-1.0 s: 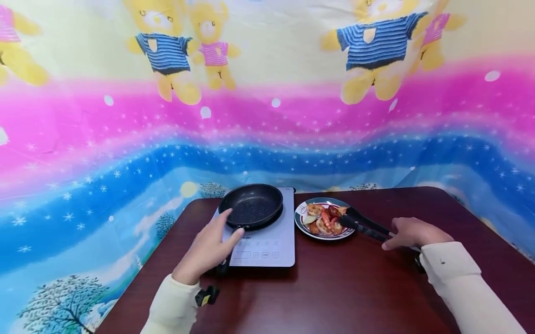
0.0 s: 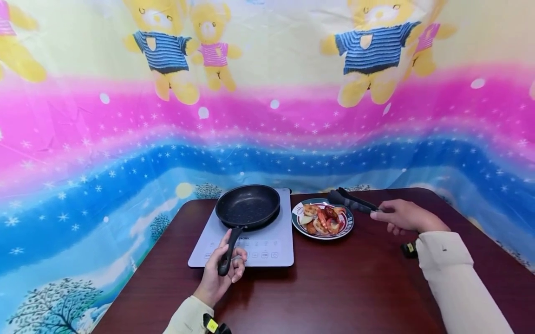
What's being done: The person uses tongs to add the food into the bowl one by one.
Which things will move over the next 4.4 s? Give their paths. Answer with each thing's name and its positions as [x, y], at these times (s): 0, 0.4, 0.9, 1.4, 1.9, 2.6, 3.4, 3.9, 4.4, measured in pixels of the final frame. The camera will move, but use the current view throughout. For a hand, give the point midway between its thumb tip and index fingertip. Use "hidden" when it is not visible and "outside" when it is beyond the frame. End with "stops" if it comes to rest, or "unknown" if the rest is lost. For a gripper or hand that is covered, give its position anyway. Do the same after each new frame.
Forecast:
black kitchen tongs: [363, 205] [357, 202] [358, 208] [359, 212] [357, 215] [354, 212] [313, 200] [290, 210] [289, 210]
round reddish-brown food piece: [330, 212] [330, 212] [330, 212] [330, 212] [330, 215] [330, 211] [289, 206] [262, 202] [262, 204]
right hand: [378, 220] [375, 220] [377, 220] [375, 219] [371, 223] [371, 221] [331, 210] [309, 215] [309, 218]

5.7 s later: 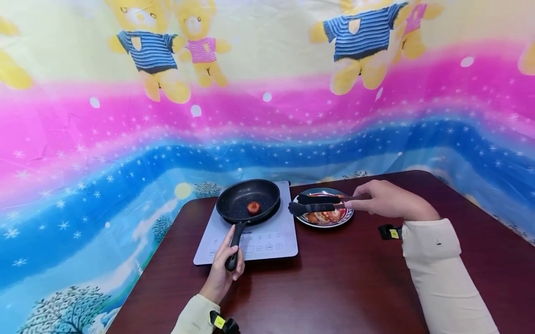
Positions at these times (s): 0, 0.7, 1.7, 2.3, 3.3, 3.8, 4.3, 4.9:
black kitchen tongs: [325, 203] [358, 205] [358, 210] [354, 204] [320, 183] [290, 200] [292, 200] [299, 197]
pale shrimp with red tail: [335, 213] [335, 213] [335, 213] [329, 207] [295, 176] [265, 196] [268, 197] [274, 194]
right hand: [352, 208] [381, 209] [378, 211] [376, 205] [343, 187] [313, 202] [315, 203] [318, 201]

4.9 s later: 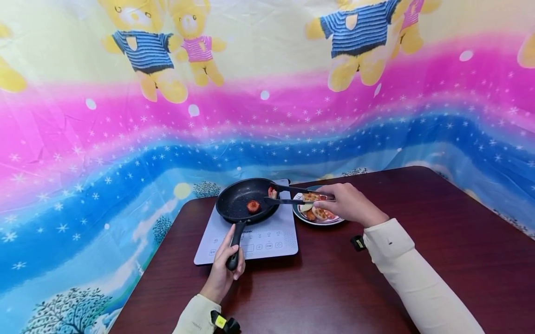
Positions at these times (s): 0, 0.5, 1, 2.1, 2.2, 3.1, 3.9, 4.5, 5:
black kitchen tongs: [298, 196] [296, 198] [292, 197] [329, 198] [335, 201] [356, 202] [352, 204] [354, 202] [347, 193]
pale shrimp with red tail: [273, 193] [270, 193] [260, 206] stops
red-orange shrimp: [324, 203] [324, 203] [324, 203] [324, 203] [324, 203] [324, 203] [324, 204] [325, 200] [316, 189]
right hand: [317, 199] [313, 200] [310, 201] [352, 201] [357, 203] [377, 206] [374, 210] [374, 206] [371, 197]

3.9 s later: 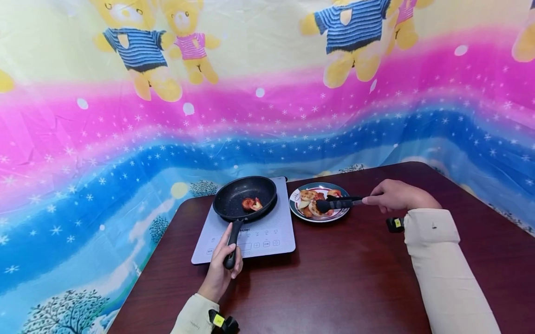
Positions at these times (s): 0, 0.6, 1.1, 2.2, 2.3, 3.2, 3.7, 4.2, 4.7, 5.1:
black kitchen tongs: [349, 201] [350, 198] [344, 190] [288, 193] [287, 195] [290, 195] [291, 199] [293, 196] [313, 189] [327, 187]
red-orange shrimp: [320, 201] [322, 198] [312, 186] [255, 186] [255, 188] [259, 197] stops
right hand: [371, 206] [370, 202] [367, 194] [308, 196] [307, 197] [312, 197] [315, 211] [320, 203] [335, 197] [351, 198]

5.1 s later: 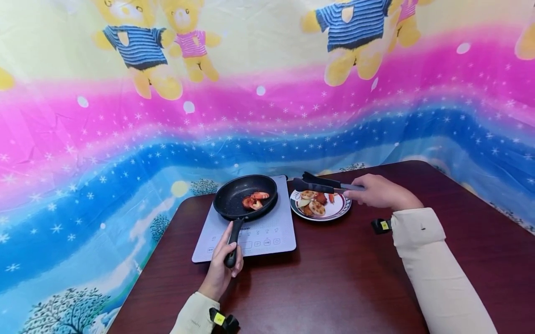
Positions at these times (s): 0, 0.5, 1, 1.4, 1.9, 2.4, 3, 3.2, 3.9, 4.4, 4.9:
black kitchen tongs: [328, 186] [344, 196] [348, 202] [348, 204] [345, 205] [345, 206] [344, 202] [344, 200] [334, 187] [305, 189] [285, 197]
browned pale round slice: [317, 208] [317, 208] [317, 208] [317, 208] [317, 208] [317, 208] [316, 202] [316, 200] [305, 185] [278, 187] [259, 194]
right hand: [352, 197] [365, 200] [370, 202] [368, 204] [365, 205] [366, 210] [365, 205] [365, 203] [354, 191] [330, 192] [307, 199]

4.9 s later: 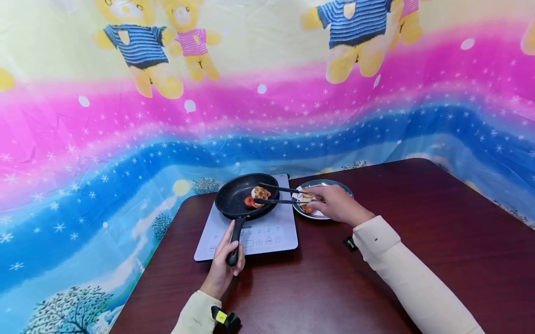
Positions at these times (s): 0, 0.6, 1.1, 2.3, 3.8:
right hand: [309, 198] [312, 203] [316, 206] [317, 200] [305, 201]

